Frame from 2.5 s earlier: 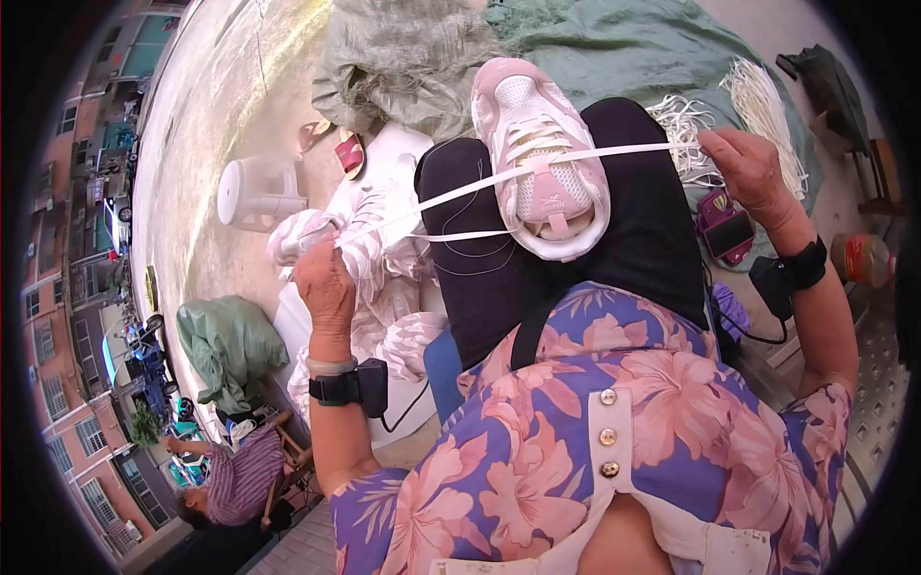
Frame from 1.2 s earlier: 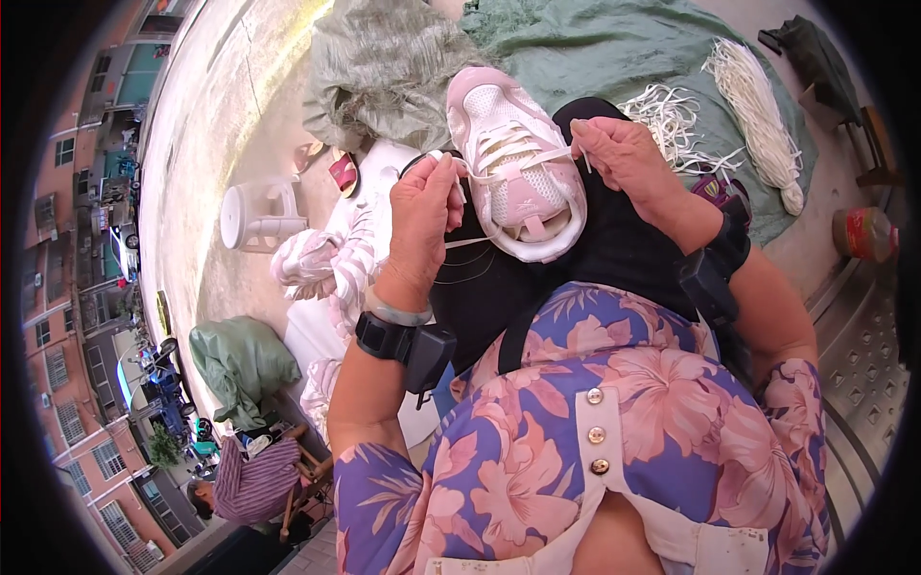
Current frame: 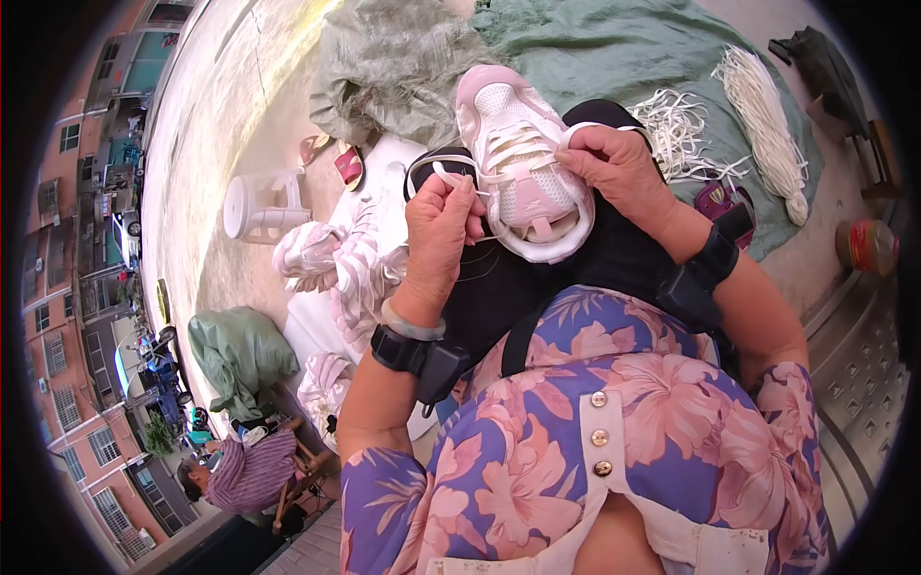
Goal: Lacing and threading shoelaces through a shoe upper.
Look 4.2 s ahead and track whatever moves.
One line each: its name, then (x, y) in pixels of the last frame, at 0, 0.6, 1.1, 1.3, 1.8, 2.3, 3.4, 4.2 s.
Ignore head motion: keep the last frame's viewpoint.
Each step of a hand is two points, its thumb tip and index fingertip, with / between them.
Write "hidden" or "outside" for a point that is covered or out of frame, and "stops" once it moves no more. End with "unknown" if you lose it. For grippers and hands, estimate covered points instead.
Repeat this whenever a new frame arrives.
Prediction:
white flat shoelace: (521, 155) (522, 158) (489, 169) (489, 163) (483, 160) (493, 163) (521, 183) (553, 167)
left hand: (470, 180)/(476, 188) (475, 168)/(481, 176) (503, 198)/(479, 173) (515, 217)/(492, 172) (490, 201)/(484, 172) (497, 203)/(499, 170) (474, 187)/(480, 169) (541, 199)/(539, 190)
right hand: (560, 159)/(566, 167) (569, 173)/(577, 168) (530, 192)/(518, 178) (531, 186)/(513, 169) (521, 187)/(509, 169) (524, 189)/(519, 177) (612, 223)/(601, 195) (568, 216)/(564, 180)

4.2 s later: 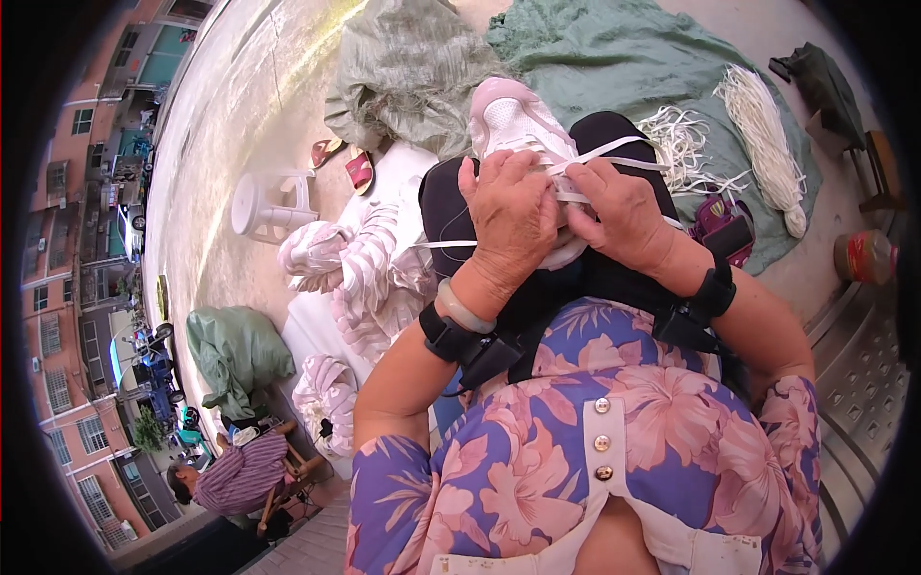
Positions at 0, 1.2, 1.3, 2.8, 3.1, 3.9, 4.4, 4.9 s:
white flat shoelace: (561, 164) (531, 181) (531, 181) (539, 179) (539, 176) (540, 166) stops
left hand: (550, 194)/(548, 185) (377, 313)/(375, 312) (385, 309)/(383, 306) (392, 239)/(393, 253) (476, 234)/(482, 252) (576, 204)/(575, 215) (574, 205)/(576, 204) (574, 195)/(580, 204)
right hand: (575, 210)/(572, 176) (582, 204)/(568, 173) (582, 204)/(569, 172) (685, 150)/(685, 160) (632, 189)/(637, 210) (595, 171)/(589, 174) (584, 184)/(586, 191) (584, 185)/(583, 186)

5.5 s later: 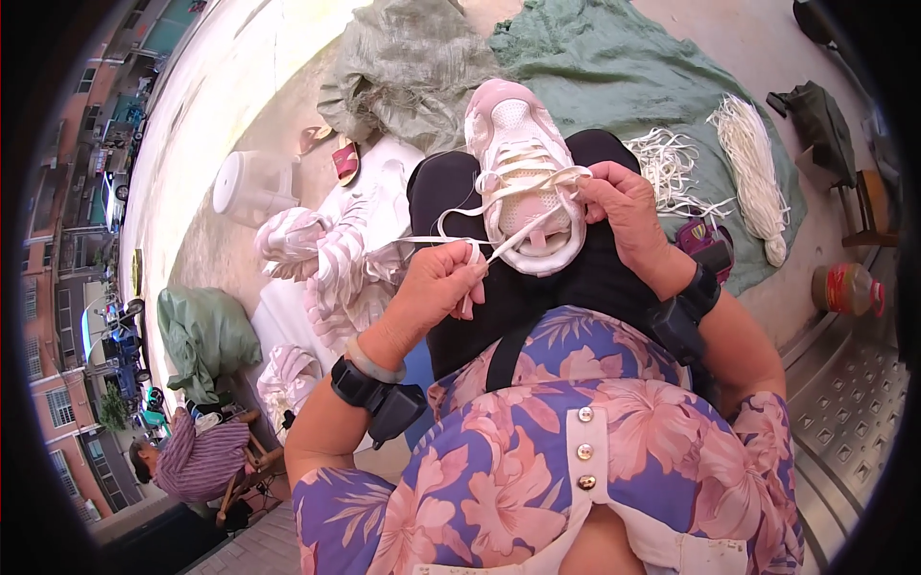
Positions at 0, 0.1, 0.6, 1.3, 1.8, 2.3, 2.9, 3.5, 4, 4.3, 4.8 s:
white flat shoelace: (530, 178) (528, 178) (525, 183) (530, 175) (529, 175) (527, 174) (526, 174) (520, 190) (505, 177) stops
pink and white shoe upper: hidden hidden hidden hidden hidden hidden hidden (371, 207) (382, 202) (386, 206) (341, 173)
left hand: (482, 262)/(479, 278) (473, 243)/(476, 259) (462, 193)/(464, 199) (480, 183)/(472, 180) (483, 183)/(477, 171) (490, 186)/(487, 166) (496, 193)/(487, 179) (446, 185)/(458, 184) (370, 218)/(359, 224) (387, 243)/(393, 251) (314, 213)/(327, 210)
right hand: (581, 182)/(577, 184) (587, 186)/(581, 185) (602, 181)/(603, 180) (526, 219)/(523, 228) (526, 214)/(518, 215) (528, 213)/(517, 212) (515, 213)/(506, 209) (590, 242)/(596, 252) (623, 217)/(627, 231) (608, 211)/(610, 214) (577, 212)/(578, 177)

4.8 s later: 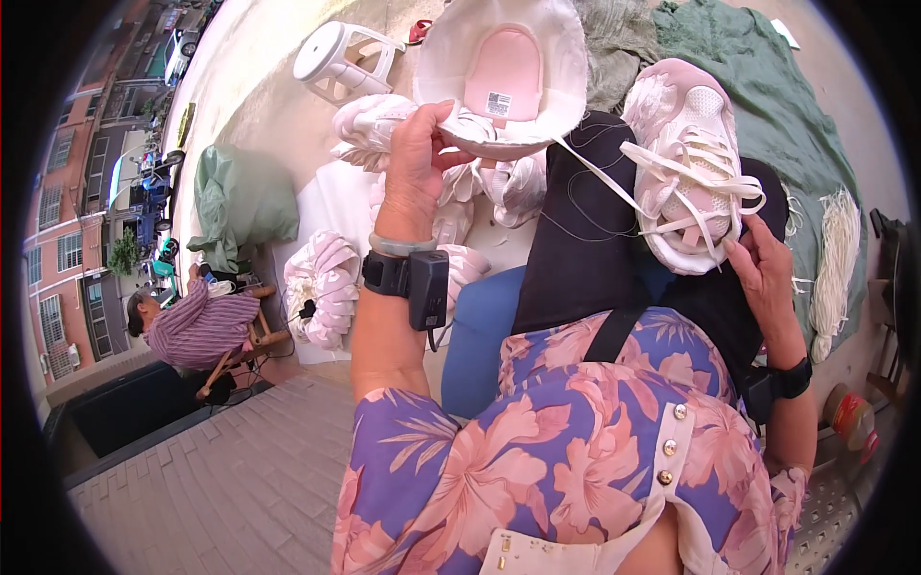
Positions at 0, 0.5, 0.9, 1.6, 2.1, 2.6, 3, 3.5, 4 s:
pink and white shoe upper: (691, 172) (684, 172) (695, 92) hidden hidden hidden hidden hidden hidden
pink and white shoe upper: (501, 79) (562, 114) (718, 221) (724, 210) (705, 202) (697, 173) (680, 118) (674, 132) (703, 160)
left hand: (444, 110)/(457, 112) (521, 180)/(508, 147) (684, 333)/(697, 294) (695, 287)/(713, 245) (651, 252)/(649, 174) (661, 182)/(646, 121) (651, 44)/(654, 62) (654, 61)/(653, 77) (679, 153)/(647, 110)
right hand: (727, 243)/(739, 209) (714, 239)/(730, 211) (722, 232)/(725, 205) (723, 266)/(741, 205) (730, 208)/(742, 145) (686, 89)/(669, 69) (664, 91)/(656, 88) (680, 82)/(667, 87) (723, 163)/(724, 122)

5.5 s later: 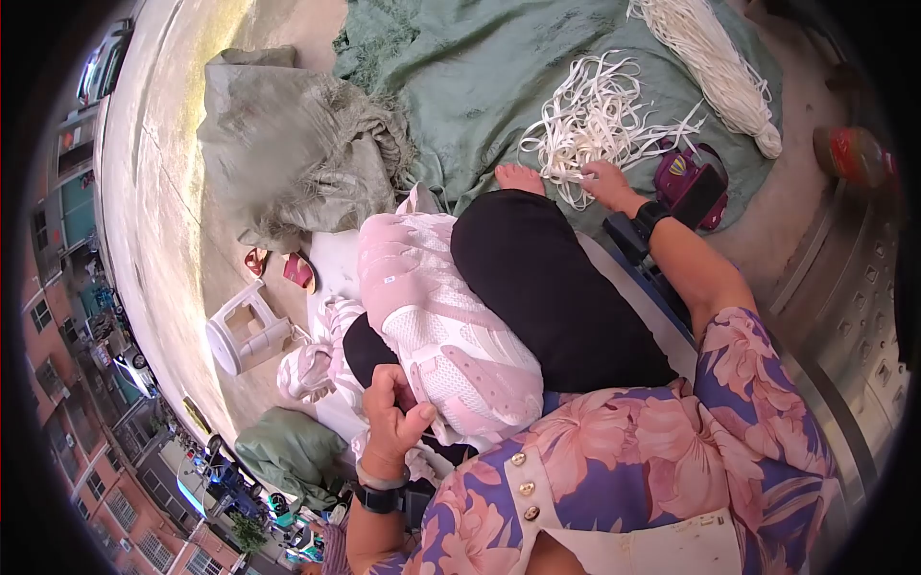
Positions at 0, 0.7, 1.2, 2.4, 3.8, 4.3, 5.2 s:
white flat shoelace: hidden (566, 158) (454, 366) (435, 354) (439, 349) (445, 342) (439, 345)
left hand: (433, 407)/(406, 385) (426, 414)/(404, 391) (433, 410)/(417, 371) (415, 389)/(414, 381) (434, 359)/(419, 360) (436, 351)/(422, 353) (431, 349)/(419, 353)
right hand: (580, 183)/(582, 173) (565, 162)/(565, 157) (478, 387)/(446, 395) (509, 297)/(516, 293) (464, 346)/(458, 336) (470, 341)/(469, 332) (458, 340)/(461, 334)

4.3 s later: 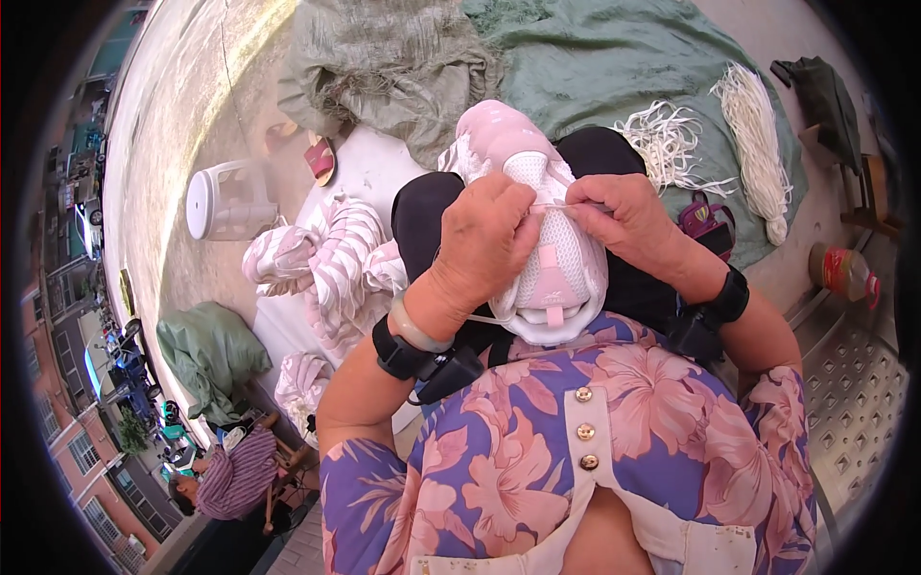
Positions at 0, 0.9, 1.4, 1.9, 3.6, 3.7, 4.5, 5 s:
white flat shoelace: (553, 206) (543, 207) (540, 210) (535, 211) (530, 203) (539, 201) (530, 189) (520, 178)
left hand: (536, 212)/(527, 206) (529, 211)/(523, 205) (525, 228)/(516, 211) (528, 228)/(519, 211) (461, 243)/(462, 219) (452, 247)/(453, 239) (155, 264)/(152, 256) unknown
right hand: (577, 211)/(575, 207) (568, 206)/(567, 206) (573, 212)/(568, 203) (553, 213)/(552, 205) (620, 243)/(612, 196) (670, 212)/(668, 189) unknown

